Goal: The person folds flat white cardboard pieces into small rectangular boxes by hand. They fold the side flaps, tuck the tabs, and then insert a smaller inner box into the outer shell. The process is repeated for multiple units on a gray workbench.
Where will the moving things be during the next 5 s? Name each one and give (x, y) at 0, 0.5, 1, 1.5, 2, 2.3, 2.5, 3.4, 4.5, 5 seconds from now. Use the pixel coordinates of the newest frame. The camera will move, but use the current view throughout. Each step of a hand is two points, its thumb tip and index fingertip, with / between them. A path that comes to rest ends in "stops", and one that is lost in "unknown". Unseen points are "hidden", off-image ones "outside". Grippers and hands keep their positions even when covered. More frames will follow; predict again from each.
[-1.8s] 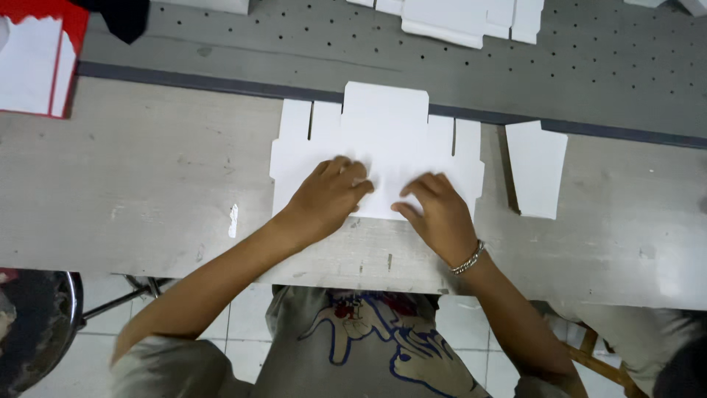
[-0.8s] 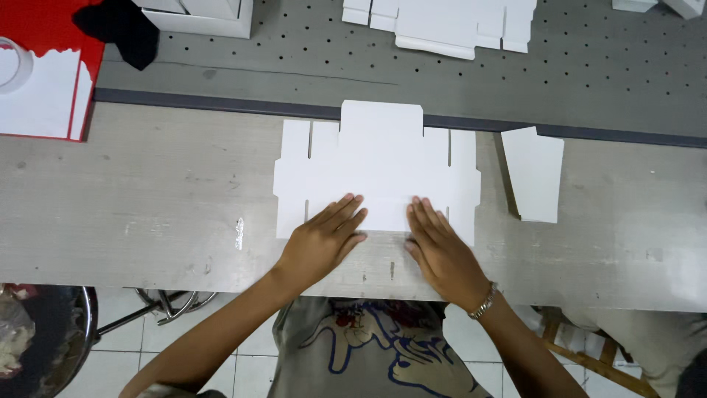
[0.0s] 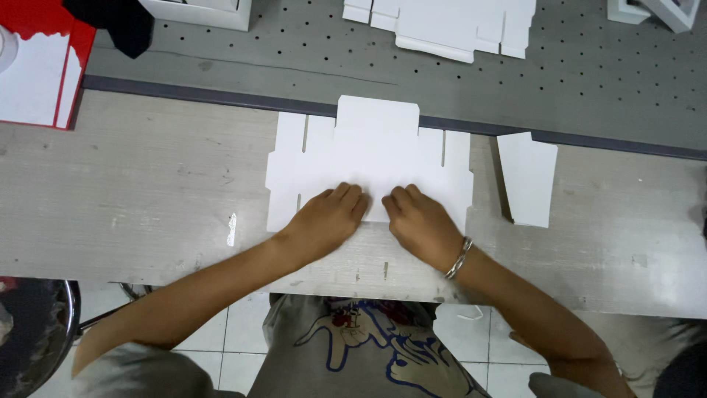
white die-cut cardboard box blank: (372, 175) (372, 174) (371, 170) (364, 180) (408, 123) (353, 146) (347, 165) (370, 175) stops
left hand: (346, 212)/(359, 201) (352, 188)/(380, 152) (389, 230)/(383, 148) (363, 209)/(365, 199) (334, 268)/(323, 206) (373, 245)/(380, 155) (353, 237)/(370, 191) (321, 204)/(342, 198) (372, 263)/(361, 181) (349, 191)/(345, 174)
right hand: (395, 218)/(389, 204) (398, 192)/(400, 167) (355, 225)/(370, 155) (426, 144)/(435, 116) (483, 106)/(486, 84) (366, 190)/(376, 177) (376, 245)/(373, 233) (413, 213)/(397, 201) (352, 233)/(364, 189) (403, 192)/(425, 162)

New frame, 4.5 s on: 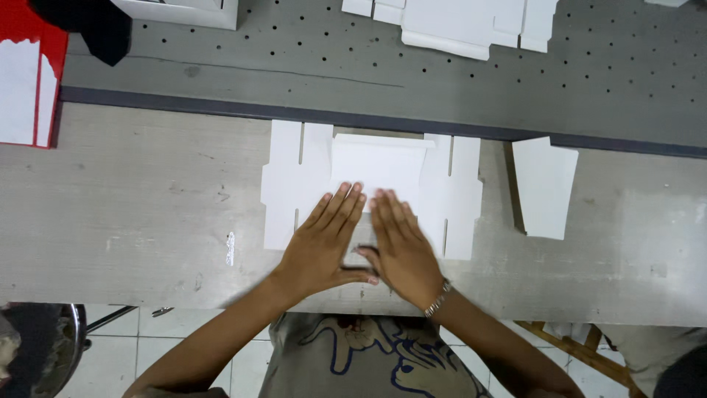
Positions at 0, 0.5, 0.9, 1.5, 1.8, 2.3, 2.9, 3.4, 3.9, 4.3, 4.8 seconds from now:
white die-cut cardboard box blank: (373, 188) (375, 196) (375, 195) (373, 190) (371, 189) (374, 193) (371, 191) (371, 191) (372, 188) (373, 200) (369, 212)
left hand: (379, 286)/(366, 198) (353, 215)/(349, 197) (340, 268)/(351, 254) (345, 248)/(361, 231) (370, 306)/(366, 229) (370, 292)/(367, 231) (357, 235)/(359, 218) (357, 210)/(370, 186) (359, 241)/(372, 175) (374, 222)/(372, 181) (368, 335)/(374, 270)
right hand: (357, 251)/(370, 203) (411, 211)/(435, 180) (407, 268)/(389, 253) (400, 238)/(395, 231) (367, 281)/(380, 234) (388, 286)/(390, 238) (393, 234)/(384, 221) (388, 206)/(390, 177) (353, 269)/(376, 174) (393, 211)/(382, 193) (468, 197)/(491, 181)

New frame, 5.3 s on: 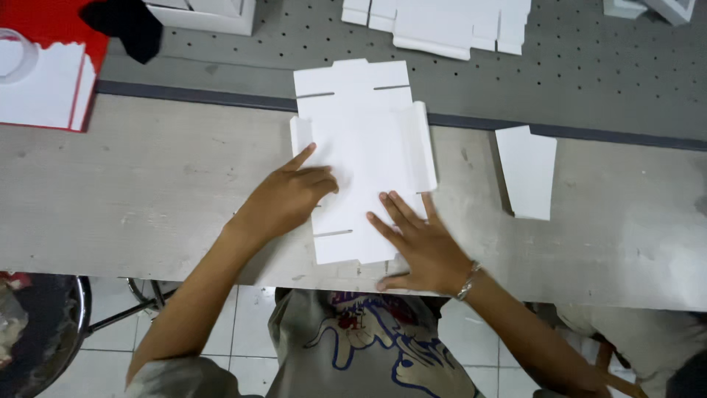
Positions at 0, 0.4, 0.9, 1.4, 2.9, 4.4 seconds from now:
white die-cut cardboard box blank: (360, 160) (379, 173) (375, 159) (377, 155) (375, 126) (371, 128)
left hand: (320, 197)/(332, 189) (365, 297)/(368, 228) (352, 243)/(360, 221) (340, 192)/(337, 130) (352, 197)/(364, 191) (365, 202)/(369, 176)
right hand: (375, 291)/(366, 216) (370, 278)/(373, 235) (408, 285)/(388, 214) (415, 175)/(428, 149) (415, 208)/(412, 198) (381, 208)/(378, 178)

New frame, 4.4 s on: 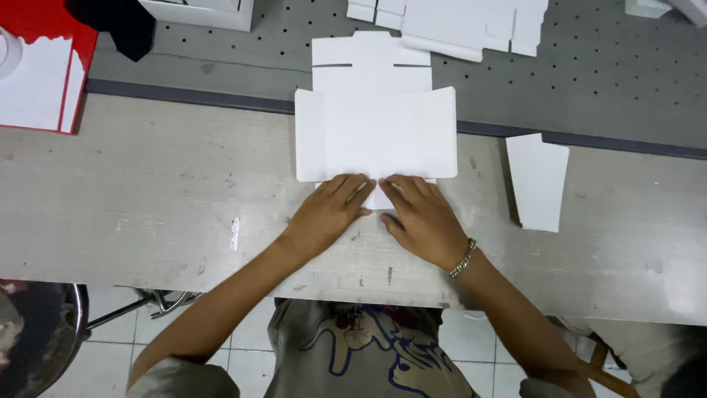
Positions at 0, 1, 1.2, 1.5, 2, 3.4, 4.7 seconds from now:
white die-cut cardboard box blank: (376, 135) (373, 134) (372, 135) (369, 131) (360, 156) (369, 166) (365, 162)
left hand: (368, 211)/(373, 185) (358, 175)/(367, 156) (360, 173)/(374, 134) (387, 193)/(373, 127) (362, 202)/(362, 166) (308, 216)/(308, 202) (335, 246)/(312, 185)
right hand: (385, 218)/(382, 187) (384, 174)/(383, 159) (379, 171)/(379, 132) (359, 209)/(377, 131) (376, 184)/(365, 140) (333, 213)/(321, 201) (327, 225)/(318, 191)

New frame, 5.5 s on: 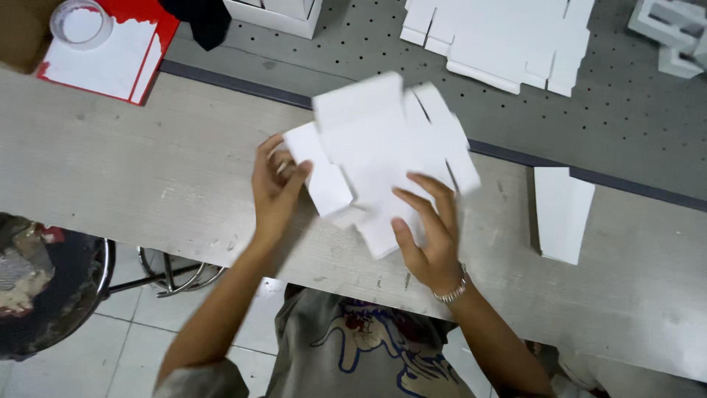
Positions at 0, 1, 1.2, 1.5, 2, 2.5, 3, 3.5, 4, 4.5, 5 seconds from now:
white die-cut cardboard box blank: (387, 161) (372, 185) (370, 184) (369, 180) (368, 182) (369, 179) (371, 170) (404, 163) (401, 171) (414, 167) (414, 163)
left hand: (309, 164)/(282, 135) (407, 214)/(428, 208) (396, 206)/(418, 207) (399, 205)/(414, 206) (402, 198)/(410, 188) (406, 205)/(413, 195) (347, 116)/(346, 97) (376, 241)/(374, 183) (365, 232)/(382, 216) (372, 180)/(374, 140) (397, 234)/(413, 201)
right hand: (395, 217)/(393, 191) (435, 211)/(430, 204) (433, 213)/(430, 206) (435, 221)/(430, 210) (424, 200)/(446, 186) (404, 241)/(417, 200) (396, 268)/(410, 236) (377, 265)/(383, 244) (433, 252)/(418, 225) (441, 208)/(469, 182) (407, 234)/(423, 197)

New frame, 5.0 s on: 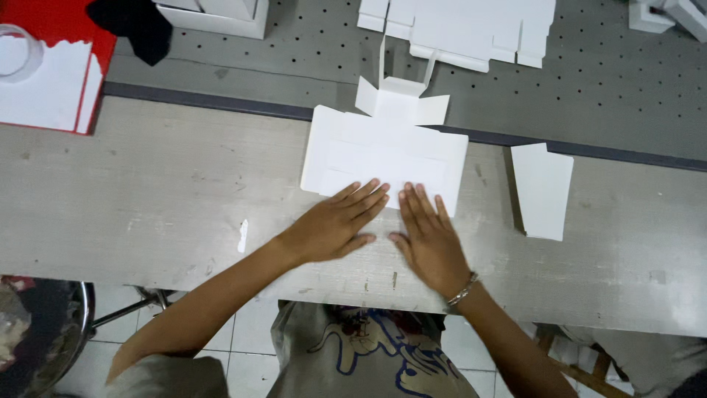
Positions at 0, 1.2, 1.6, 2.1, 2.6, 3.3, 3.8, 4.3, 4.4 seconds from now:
white die-cut cardboard box blank: (384, 161) (387, 157) (384, 150) (381, 143) (382, 151) (376, 146) (376, 161) (375, 149) (375, 146)
left hand: (376, 239)/(388, 202) (357, 216)/(363, 204) (355, 240)/(364, 210) (365, 215)/(372, 189) (357, 191)/(360, 184) (382, 218)/(381, 143) (354, 204)/(366, 203) (326, 193)/(330, 185) (321, 191)/(323, 185)
right hand: (388, 235)/(398, 195) (397, 227)/(399, 210) (384, 237)/(382, 212) (378, 236)/(383, 192) (392, 193)/(388, 181) (340, 212)/(352, 149) (389, 228)/(383, 215) (332, 226)/(324, 203) (340, 220)/(327, 200)

